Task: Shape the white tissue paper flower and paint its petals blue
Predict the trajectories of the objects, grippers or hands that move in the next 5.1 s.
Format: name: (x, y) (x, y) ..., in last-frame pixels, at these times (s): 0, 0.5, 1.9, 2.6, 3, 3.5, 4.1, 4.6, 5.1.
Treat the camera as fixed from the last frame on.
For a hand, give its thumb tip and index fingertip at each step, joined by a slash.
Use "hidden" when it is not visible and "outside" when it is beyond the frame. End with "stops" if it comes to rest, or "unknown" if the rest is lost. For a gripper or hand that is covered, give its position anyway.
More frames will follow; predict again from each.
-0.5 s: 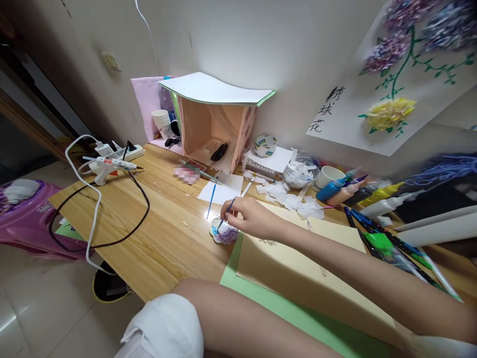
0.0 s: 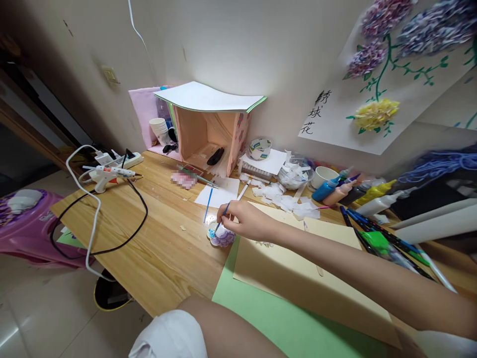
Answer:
blue-handled paintbrush: (221, 218) (228, 216) (246, 233) (244, 231) (247, 234) (246, 234) (246, 231) stops
small white flower-shaped paint palette: (221, 234) (221, 234) (225, 222) (225, 223) (225, 219) stops
right hand: (225, 221)/(217, 225) (231, 217)/(224, 223) (249, 236)/(237, 233) (247, 234)/(236, 232) (248, 237)/(237, 233) (247, 236)/(235, 232) stops

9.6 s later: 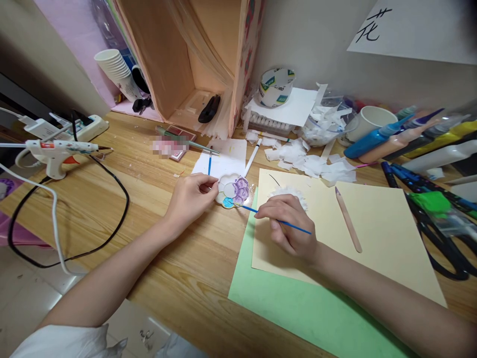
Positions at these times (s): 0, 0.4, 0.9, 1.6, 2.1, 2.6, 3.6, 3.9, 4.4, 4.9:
blue-handled paintbrush: (269, 217) (268, 217) (270, 216) (272, 212) (270, 211) (269, 211) (283, 202) (291, 202) (297, 202) (287, 201)
right hand: (270, 218)/(257, 220) (270, 217)/(257, 219) (270, 215)/(258, 217) (270, 213)/(257, 216) (269, 214)/(254, 215) (269, 213)/(254, 213) (283, 202)/(265, 204) (293, 202)/(273, 204) (295, 202)/(276, 205) (290, 199)/(271, 204)

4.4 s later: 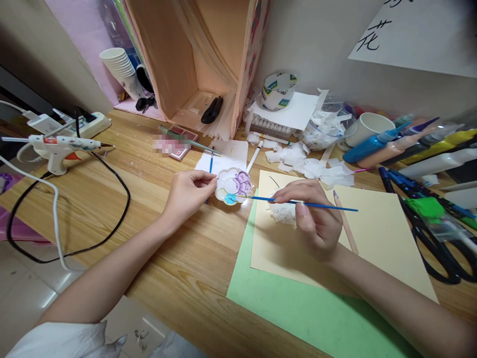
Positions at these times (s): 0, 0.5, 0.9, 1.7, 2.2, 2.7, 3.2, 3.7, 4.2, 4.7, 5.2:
blue-handled paintbrush: (297, 203) (288, 202) (282, 200) (282, 205) (287, 204) (290, 199) (284, 186) (281, 184) (285, 180) (353, 196) (377, 202)
small white flower-shaped paint palette: (233, 186) (234, 187) (235, 188) (235, 188) (234, 189) (234, 188) (234, 188) (235, 190) (236, 189) (239, 194) (244, 196)
left hand: (220, 181)/(219, 181) (221, 182)/(220, 181) (222, 182)/(221, 182) (222, 183)/(222, 182) (222, 182)/(221, 183) (221, 182)/(220, 182) (222, 182)/(221, 181) (222, 183)/(221, 182) (222, 183)/(222, 181) (229, 187)/(225, 186) (235, 188)/(230, 189)
right hand: (295, 204)/(277, 206) (290, 200)/(272, 205) (283, 202)/(267, 203) (283, 207)/(265, 208) (289, 203)/(271, 208) (290, 200)/(274, 204) (292, 181)/(275, 191) (290, 178)/(273, 186) (294, 172)/(279, 179) (382, 196)/(372, 196) (387, 205)/(371, 202)

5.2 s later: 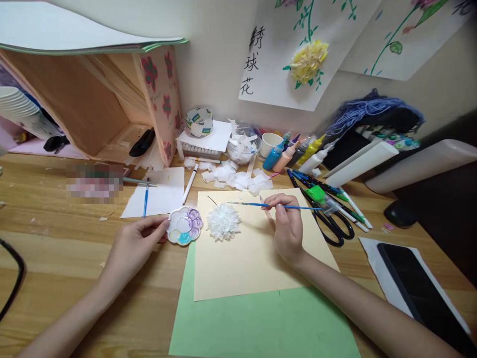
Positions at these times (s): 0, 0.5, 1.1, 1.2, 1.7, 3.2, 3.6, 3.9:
blue-handled paintbrush: (274, 206) (283, 212) (281, 209) (281, 210) (278, 211) (280, 214) stops
left hand: (171, 221)/(170, 221) (177, 262)/(196, 236) (196, 284)/(222, 263) (196, 284)/(222, 263) (185, 273)/(205, 267) (193, 278)/(214, 270) (193, 279)/(214, 272) (181, 256)/(191, 231)
right hand: (280, 206)/(271, 207) (281, 210)/(275, 213) (277, 209)/(271, 212) (279, 209)/(273, 212) (280, 210)/(271, 213) (280, 212)/(269, 216) (281, 214)/(272, 216) (283, 214)/(275, 217)

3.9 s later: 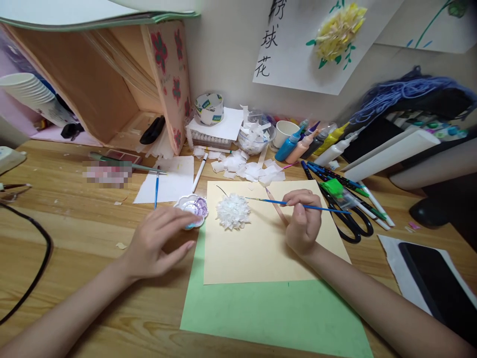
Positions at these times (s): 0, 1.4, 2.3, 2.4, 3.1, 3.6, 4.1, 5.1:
blue-handled paintbrush: (295, 205) (292, 190) (289, 189) (293, 192) (295, 204) (295, 205) (294, 204) (292, 201)
small white flower-shaped paint palette: (192, 210) (235, 165) (237, 170) stops
left hand: (190, 241)/(200, 218) (225, 160)/(226, 163) (227, 164)/(228, 165) stops
right hand: (297, 205)/(287, 208) (298, 191)/(283, 193) (293, 190)/(277, 192) (298, 193)/(285, 194) (292, 204)/(284, 208) stops

